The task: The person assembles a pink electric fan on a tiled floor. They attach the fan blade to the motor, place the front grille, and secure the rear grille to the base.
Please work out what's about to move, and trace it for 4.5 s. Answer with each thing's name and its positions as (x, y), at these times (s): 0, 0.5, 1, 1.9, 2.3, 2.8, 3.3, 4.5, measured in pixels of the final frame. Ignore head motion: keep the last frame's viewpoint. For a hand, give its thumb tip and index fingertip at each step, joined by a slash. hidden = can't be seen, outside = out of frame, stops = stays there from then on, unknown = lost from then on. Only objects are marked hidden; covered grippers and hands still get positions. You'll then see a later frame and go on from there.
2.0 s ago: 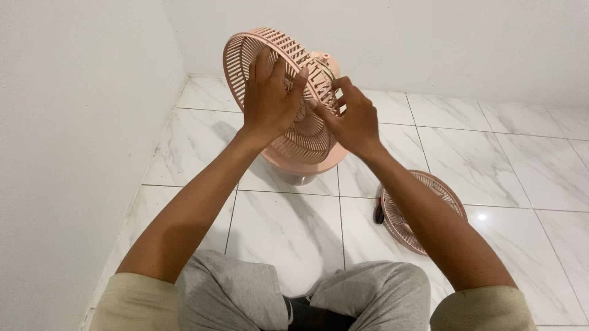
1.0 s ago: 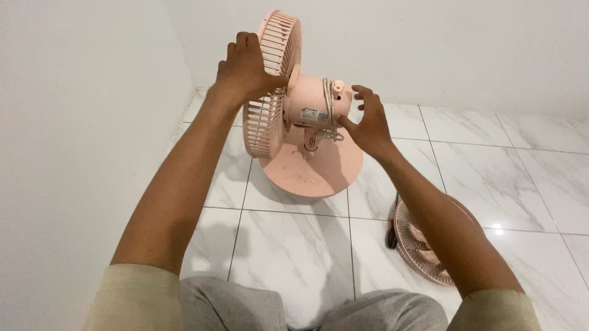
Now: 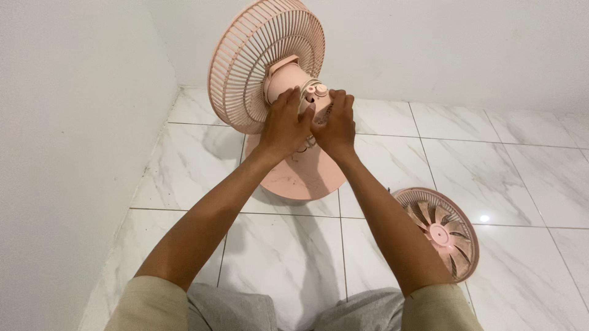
pink electric fan: (285, 103) (289, 100) (308, 98) (322, 103) (329, 116) (325, 131) (322, 144) (300, 144)
left hand: (311, 106)/(295, 87) (321, 104)/(302, 92) (315, 103)/(290, 79) (309, 110)/(292, 78) (323, 106)/(305, 74) (363, 123)/(347, 89) (323, 126)/(321, 95) (266, 102)/(263, 72)
right hand: (307, 110)/(332, 91) (309, 113)/(327, 93) (303, 133)/(310, 116) (382, 88)/(401, 69) (365, 113)/(390, 88) (339, 148)/(358, 114) (334, 149)/(337, 128) (361, 132)/(362, 107)

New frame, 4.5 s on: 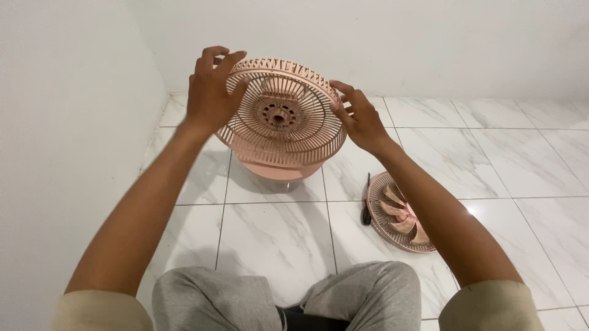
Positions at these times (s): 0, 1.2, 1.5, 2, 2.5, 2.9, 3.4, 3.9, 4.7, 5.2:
pink electric fan: (280, 118) (269, 104) (264, 100) (262, 91) (263, 89) (272, 83) (281, 87) (291, 91) (298, 100) (294, 112)
left hand: (247, 82)/(242, 55) (254, 91)/(234, 44) (231, 89)/(228, 44) (231, 72)/(228, 26) (283, 97)/(270, 80) (290, 95)/(268, 80) (292, 101)/(265, 77) (284, 108)/(268, 81) (267, 87)/(255, 64) (313, 102)/(306, 69)
right hand: (331, 102)/(331, 81) (284, 135)/(284, 114) (303, 115)/(317, 94) (289, 105)/(309, 79) (279, 101)/(304, 85) (286, 106)/(296, 89) (295, 115)/(291, 99) (356, 65)/(370, 50) (348, 95)/(339, 97) (305, 129)/(296, 125)

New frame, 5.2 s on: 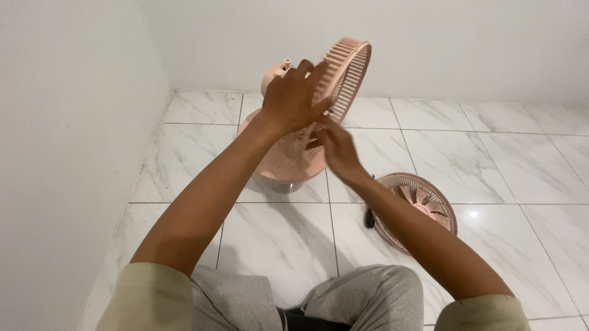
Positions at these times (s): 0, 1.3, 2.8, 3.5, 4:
pink electric fan: (308, 109) (297, 117) (276, 101) (274, 96) (275, 88)
left hand: (329, 99)/(323, 64) (264, 104)/(271, 62) (254, 79)/(223, 31) (249, 70)/(220, 5) (299, 96)/(273, 75)
right hand: (319, 127)/(309, 122) (358, 99)/(361, 91) (306, 121)/(318, 81) (299, 107)/(313, 78) (290, 104)/(314, 86)

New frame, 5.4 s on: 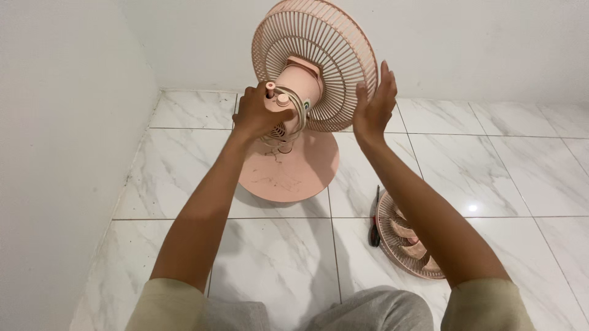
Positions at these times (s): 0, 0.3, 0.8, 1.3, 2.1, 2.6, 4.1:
pink electric fan: (299, 101) (303, 104) (305, 117) (299, 134) (299, 145) (294, 147) (271, 121)
left hand: (293, 118)/(272, 88) (290, 116)/(279, 87) (280, 111)/(260, 83) (340, 127)/(327, 86) (271, 143)/(285, 103) (243, 136)/(251, 92) (250, 107)/(205, 56)
right hand: (361, 82)/(386, 62) (381, 84)/(382, 78) (377, 116)/(376, 105) (342, 154)/(339, 135) (374, 111)/(394, 87) (372, 123)/(364, 103) (312, 133)/(325, 99)

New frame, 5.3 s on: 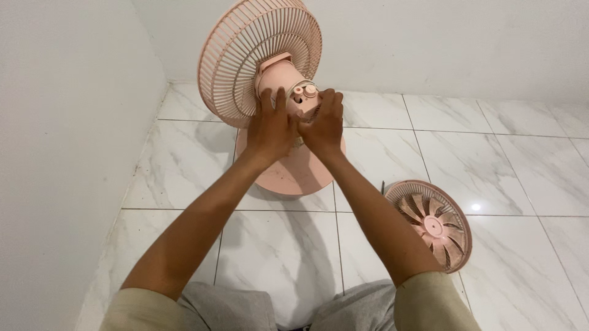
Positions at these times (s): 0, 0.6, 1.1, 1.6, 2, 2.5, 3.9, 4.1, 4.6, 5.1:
pink electric fan: (276, 97) (289, 96) (297, 92) (305, 98) (312, 102) (310, 113) (302, 134) (301, 135) (294, 132) (276, 131)
left hand: (298, 115)/(280, 89) (315, 110)/(286, 92) (305, 111)/(276, 81) (293, 116)/(276, 77) (287, 107)/(263, 71) (309, 104)/(291, 76) (280, 134)/(280, 89) (268, 132)/(273, 90) (240, 114)/(242, 76) (272, 106)/(249, 65)
right hand: (297, 113)/(320, 96) (311, 120)/(314, 103) (317, 123)/(314, 115) (382, 81)/(399, 65) (385, 92)/(380, 89) (363, 118)/(359, 118) (383, 103)/(401, 89) (378, 106)/(388, 95) (362, 124)/(372, 111) (323, 141)/(342, 124)

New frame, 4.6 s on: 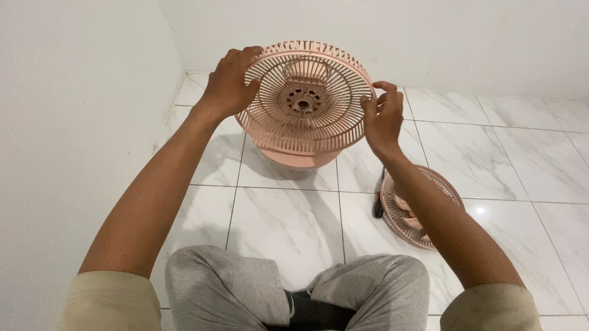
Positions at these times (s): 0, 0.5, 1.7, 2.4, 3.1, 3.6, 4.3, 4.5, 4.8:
pink electric fan: (304, 103) (289, 99) (283, 94) (286, 98) (283, 103) (294, 102) (300, 97) (301, 95) (302, 92)
left hand: (255, 85)/(259, 49) (285, 74)/(266, 37) (291, 95)/(263, 53) (263, 151)/(254, 156) (257, 148)/(253, 155) (271, 154)/(265, 160) (276, 150)/(270, 155) (278, 149)/(271, 154) (282, 147)/(266, 151)
right hand: (366, 97)/(375, 85) (331, 109)/(348, 94) (329, 118)/(326, 102) (313, 160)/(341, 159) (327, 149)/(337, 141) (334, 134)/(327, 141) (328, 130)/(327, 133) (327, 128)/(329, 129) (329, 129)/(335, 134)

